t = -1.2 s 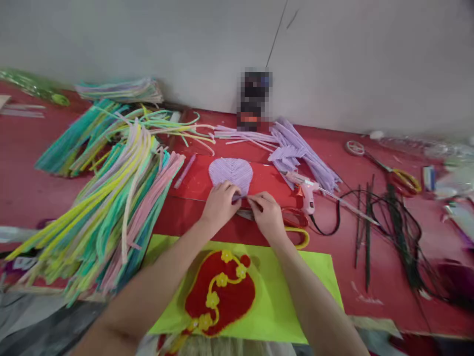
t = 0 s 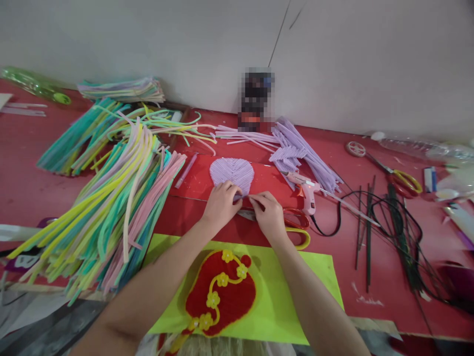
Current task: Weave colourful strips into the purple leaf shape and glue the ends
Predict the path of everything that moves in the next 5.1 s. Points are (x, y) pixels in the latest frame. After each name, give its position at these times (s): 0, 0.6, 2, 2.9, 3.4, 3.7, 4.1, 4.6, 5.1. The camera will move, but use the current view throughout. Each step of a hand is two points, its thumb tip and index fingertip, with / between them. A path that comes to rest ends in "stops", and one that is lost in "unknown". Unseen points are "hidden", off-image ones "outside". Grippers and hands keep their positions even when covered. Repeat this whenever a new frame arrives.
pink hot glue gun: (307, 188) (307, 188) (307, 188) (307, 188) (307, 188) (307, 188) (307, 188) (308, 189) (323, 180)
left hand: (238, 200)/(240, 196) (238, 200)/(241, 196) (238, 200)/(241, 196) (224, 181)/(220, 185) (213, 175)/(208, 164) (217, 175)/(215, 167) (217, 172)/(210, 159) (224, 174)/(220, 160) (218, 171)/(216, 165)
right hand: (253, 200)/(246, 198) (251, 200)/(244, 198) (255, 197)/(248, 194) (252, 197)/(247, 196) (258, 190)/(255, 186) (256, 192)/(252, 188) (257, 196)/(252, 192) (315, 194)/(320, 199) (319, 193)/(318, 197)

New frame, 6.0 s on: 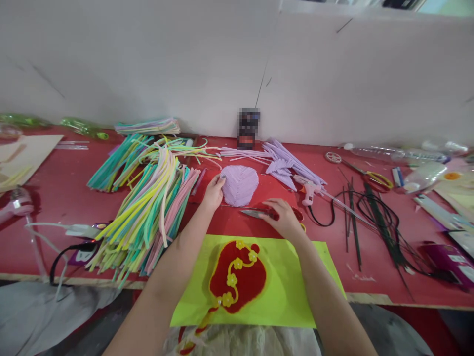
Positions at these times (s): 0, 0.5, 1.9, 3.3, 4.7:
purple woven pipe-cleaner leaf: (239, 185) (239, 185) (225, 183) stops
red fan with yellow flowers and tassel: (238, 274) (238, 274) (250, 179) (249, 180) (289, 176)
left hand: (226, 178)/(224, 175) (227, 178)/(225, 175) (242, 188)/(242, 184) (234, 181)/(232, 188) (238, 185)/(242, 186)
right hand: (263, 213)/(264, 203) (263, 216)/(266, 213) (284, 180)/(267, 184) (267, 188)/(268, 195) (276, 191)/(276, 192)

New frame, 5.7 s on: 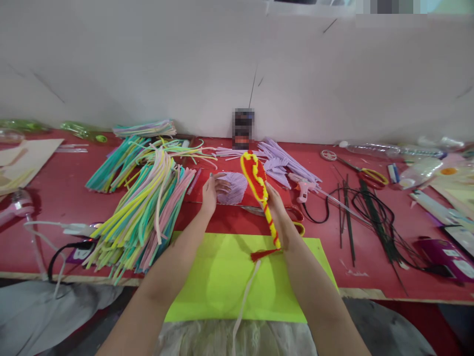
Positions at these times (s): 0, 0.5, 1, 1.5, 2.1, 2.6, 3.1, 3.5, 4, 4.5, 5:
red fan with yellow flowers and tassel: (254, 177) (243, 179) (243, 180) (239, 185) (236, 183) (222, 174) (229, 173) (231, 195) (231, 245) stops
left hand: (213, 175)/(225, 177) (230, 182)/(230, 180) (230, 182)/(229, 184) (227, 180)/(227, 179) (223, 179)/(224, 180) (208, 174)/(210, 175) (214, 174)/(218, 171) (199, 172)/(217, 172) (208, 174)/(215, 174) (223, 187)/(229, 179) (226, 189)/(229, 181)
right hand: (265, 185)/(262, 188) (254, 189)/(251, 185) (250, 193)/(246, 190) (248, 196)/(244, 194) (254, 188)/(250, 191) (250, 192)/(242, 197) (246, 199)/(244, 198) (262, 209)/(261, 212) (265, 236)/(261, 239) (292, 183)/(289, 183) (301, 196)/(299, 186)

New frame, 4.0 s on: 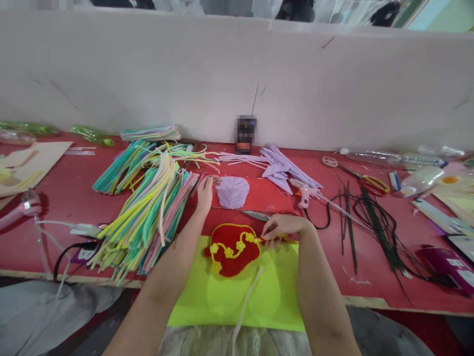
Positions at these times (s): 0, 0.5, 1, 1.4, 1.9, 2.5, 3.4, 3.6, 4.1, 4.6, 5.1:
purple woven pipe-cleaner leaf: (233, 192) (234, 192) (234, 192) (234, 192) (234, 191) (234, 191) (232, 192) (233, 192) (233, 189) (244, 187) (248, 196)
pink hot glue gun: (305, 191) (302, 189) (307, 190) (310, 190) (313, 190) (316, 185) (318, 195) stops
left hand: (212, 178)/(218, 178) (226, 191)/(231, 184) (228, 193)/(231, 185) (228, 194)/(231, 186) (228, 194)/(231, 185) (228, 194)/(230, 184) (216, 190)/(219, 181) (217, 190)/(220, 180) (223, 187)/(218, 175) (230, 187)/(224, 174) (242, 194)/(240, 188)
right hand: (267, 240)/(262, 243) (293, 188)/(291, 188) (302, 202)/(301, 191) (309, 205)/(306, 194) (311, 206)/(307, 195) (312, 204)/(306, 192) (250, 202)/(244, 193) (244, 209)/(240, 196) (244, 208)/(240, 196) (264, 192)/(256, 189) (258, 197)/(253, 193)

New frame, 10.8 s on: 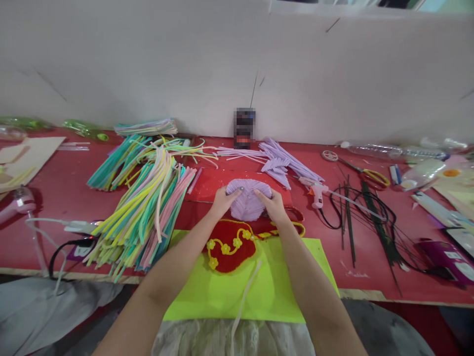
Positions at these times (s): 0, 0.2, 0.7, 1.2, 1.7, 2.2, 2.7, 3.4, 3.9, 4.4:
purple woven pipe-cleaner leaf: (248, 198) (248, 198) (252, 193) (252, 193) (254, 191) (252, 190) (251, 188) (236, 173) (253, 187) (252, 189)
left hand: (243, 190)/(241, 191) (242, 189)/(240, 190) (244, 192)/(242, 189) (243, 191)/(240, 188) (247, 196)/(244, 193) (246, 195)/(242, 192) (246, 195)/(241, 192) (230, 185)/(228, 187) (232, 195)/(246, 181) (223, 179)/(230, 178)
right hand: (256, 192)/(255, 191) (256, 193)/(254, 192) (261, 190)/(260, 187) (260, 190)/(259, 188) (263, 189)/(262, 187) (261, 190)/(259, 188) (261, 189)/(260, 185) (269, 183)/(260, 180) (265, 187)/(260, 184) (266, 185)/(263, 183)

